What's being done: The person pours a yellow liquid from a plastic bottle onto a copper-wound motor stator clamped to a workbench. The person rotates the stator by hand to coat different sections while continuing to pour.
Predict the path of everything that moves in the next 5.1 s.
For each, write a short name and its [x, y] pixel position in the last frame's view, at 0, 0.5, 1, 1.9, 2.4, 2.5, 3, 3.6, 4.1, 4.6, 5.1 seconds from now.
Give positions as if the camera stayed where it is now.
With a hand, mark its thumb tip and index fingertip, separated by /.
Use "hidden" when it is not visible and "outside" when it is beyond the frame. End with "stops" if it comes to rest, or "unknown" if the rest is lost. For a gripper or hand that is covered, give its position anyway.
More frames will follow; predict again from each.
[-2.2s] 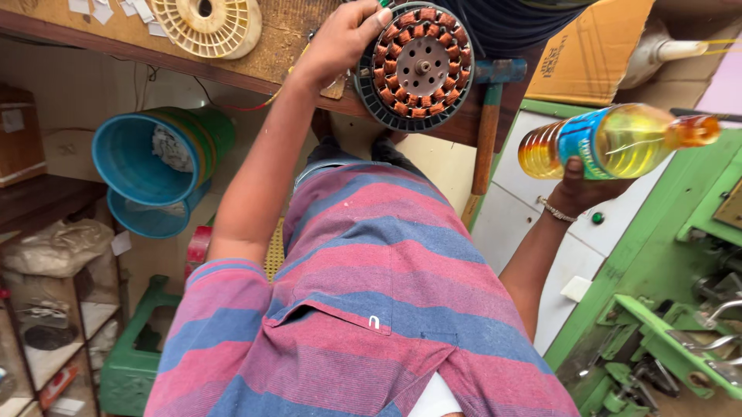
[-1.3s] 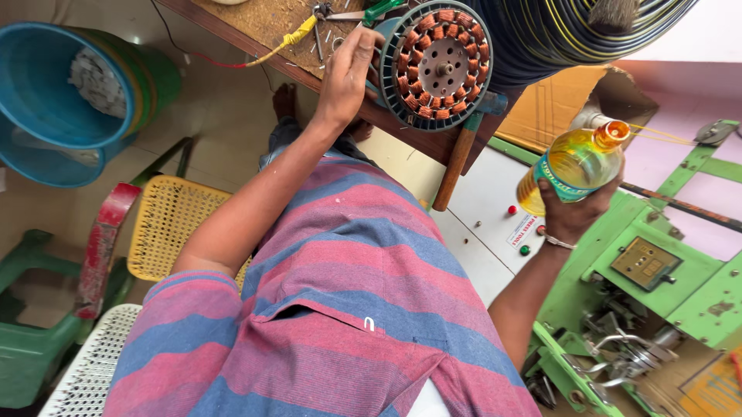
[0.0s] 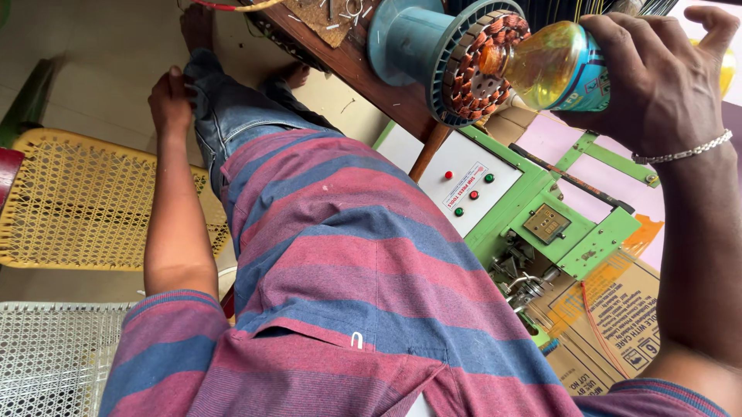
plastic bottle of yellow liquid with blue label: [597, 67] [579, 82] [580, 93] [602, 100] [596, 114] [606, 100] [620, 70] [626, 53] [625, 46] [614, 69] [595, 84]
left hand: [174, 68]/[188, 80] [174, 64]/[183, 74] [169, 70]/[175, 73] [168, 71]/[173, 73] [165, 66]/[172, 64] [163, 68]/[172, 65] [165, 70]/[173, 68] [163, 67]/[173, 71] [159, 62]/[172, 73] [156, 59]/[171, 73] [153, 51]/[170, 66]
right hand: [561, 115]/[600, 35] [548, 130]/[586, 39] [557, 135]/[600, 42] [581, 116]/[606, 59] [570, 145]/[606, 63] [573, 142]/[620, 53] [597, 116]/[635, 41] [617, 84]/[645, 35] [616, 76]/[634, 23] [602, 106]/[625, 44] [588, 121]/[614, 68]

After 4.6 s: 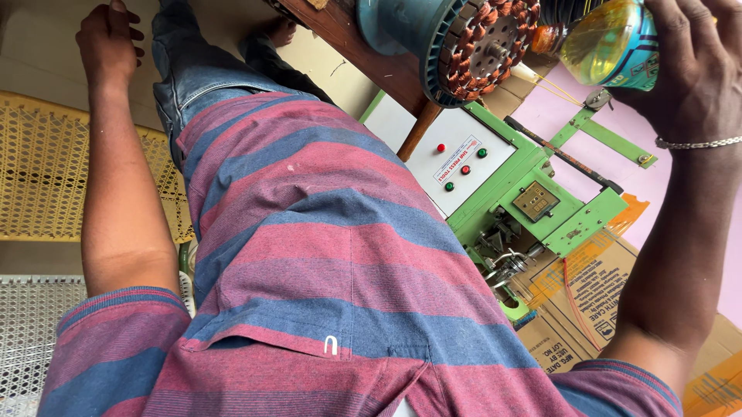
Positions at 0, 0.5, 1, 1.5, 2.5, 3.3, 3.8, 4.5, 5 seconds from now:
plastic bottle of yellow liquid with blue label: [638, 46] [614, 63] [596, 84] [576, 111] [543, 133] [546, 127] [552, 124] [556, 122] [565, 117]
left hand: [112, 3]/[133, 21] outside/[130, 12] outside/[127, 1] outside/[137, 1] outside/[144, 5] outside/[133, 2] outside outside outside
right hand: [618, 88]/[656, 19] [600, 103]/[639, 46] [563, 123]/[616, 67] [537, 144]/[598, 87] [503, 158]/[566, 107] [505, 154]/[566, 107] [517, 154]/[573, 101] [516, 154]/[575, 100] [524, 155]/[584, 95]

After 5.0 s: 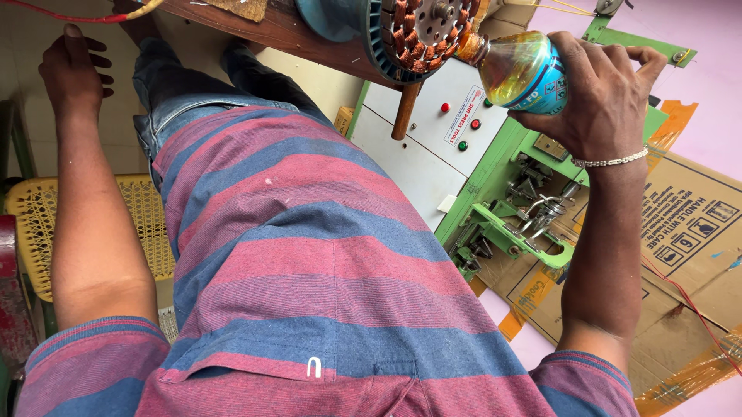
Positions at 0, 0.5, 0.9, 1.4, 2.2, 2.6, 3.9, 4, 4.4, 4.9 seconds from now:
plastic bottle of yellow liquid with blue label: [547, 75] [547, 69] [556, 45] [565, 26] outside outside [513, 92] [515, 89] [569, 3] outside
left hand: [66, 28]/[100, 50] [61, 32]/[96, 54] [62, 37]/[95, 58] [59, 39]/[96, 61] [64, 41]/[100, 62] [65, 41]/[101, 63] [270, 42]/[278, 23] [291, 36]/[299, 15] [199, 55]/[189, 49] [91, 93]/[100, 91]
right hand: [512, 124]/[562, 48] [509, 118]/[561, 41] [525, 98]/[577, 19] [529, 83]/outside [545, 58]/outside [532, 48]/outside [489, 126]/[537, 52] [492, 125]/[543, 48] [549, 52]/outside [518, 41]/outside

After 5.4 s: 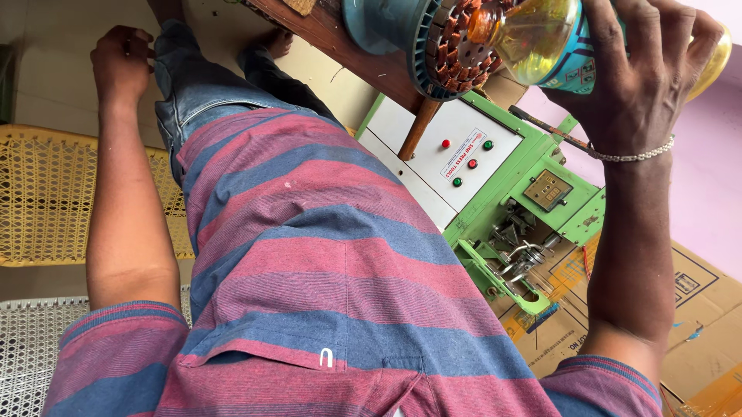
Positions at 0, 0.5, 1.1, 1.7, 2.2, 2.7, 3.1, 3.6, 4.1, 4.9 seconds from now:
plastic bottle of yellow liquid with blue label: [582, 44] [583, 47] [592, 47] [587, 66] [571, 82] [559, 99] [550, 110] [559, 114] [561, 110] [552, 109]
left hand: [137, 35]/[146, 38] [134, 47]/[143, 54] [120, 31]/[141, 50] [110, 22]/[140, 42] [108, 17]/[137, 39] stops
right hand: [549, 87]/[596, 11] [558, 96]/[599, 20] [561, 82]/[617, 8] [548, 88]/[612, 30] [535, 110]/[599, 55] [523, 128]/[583, 76] [516, 142]/[574, 85] [522, 147]/[583, 87] [529, 148]/[588, 86] [522, 152]/[570, 85]

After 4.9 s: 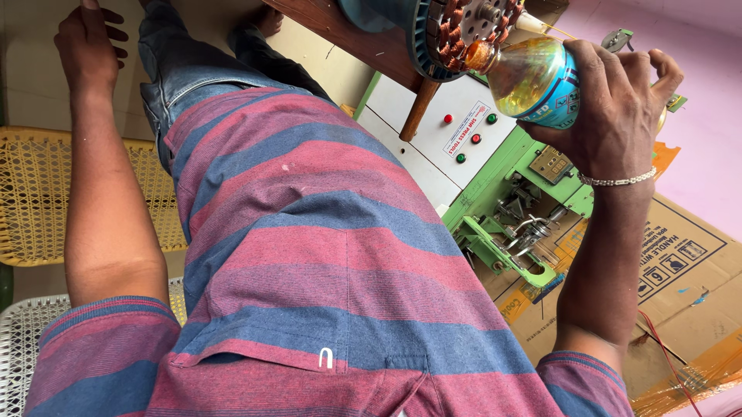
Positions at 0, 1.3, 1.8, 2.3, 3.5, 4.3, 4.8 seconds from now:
plastic bottle of yellow liquid with blue label: [559, 86] [568, 83] [561, 80] [577, 76] [592, 56] [615, 32] [621, 20]
right hand: [527, 133]/[578, 59] [544, 131]/[591, 62] [535, 129]/[586, 58] [549, 125]/[598, 50] [566, 106]/[618, 36] [598, 71]/[640, 19] [602, 63]/[646, 9]

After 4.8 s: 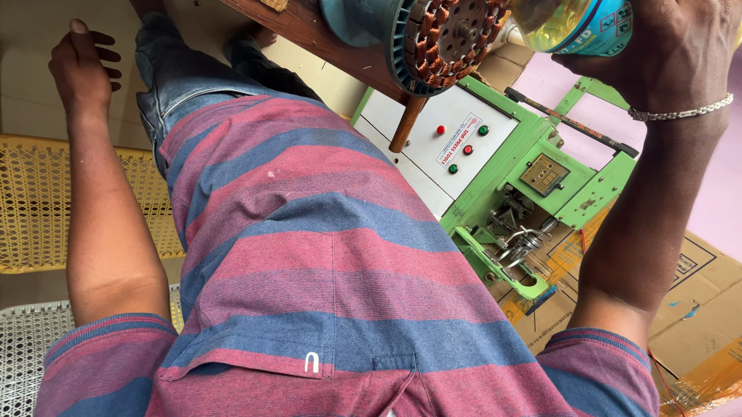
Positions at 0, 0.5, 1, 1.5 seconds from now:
plastic bottle of yellow liquid with blue label: [601, 17] [583, 20] [561, 36] [545, 73]
right hand: [585, 61]/[623, 6] [569, 67]/[599, 4] [547, 86]/outside [520, 127]/[556, 43]

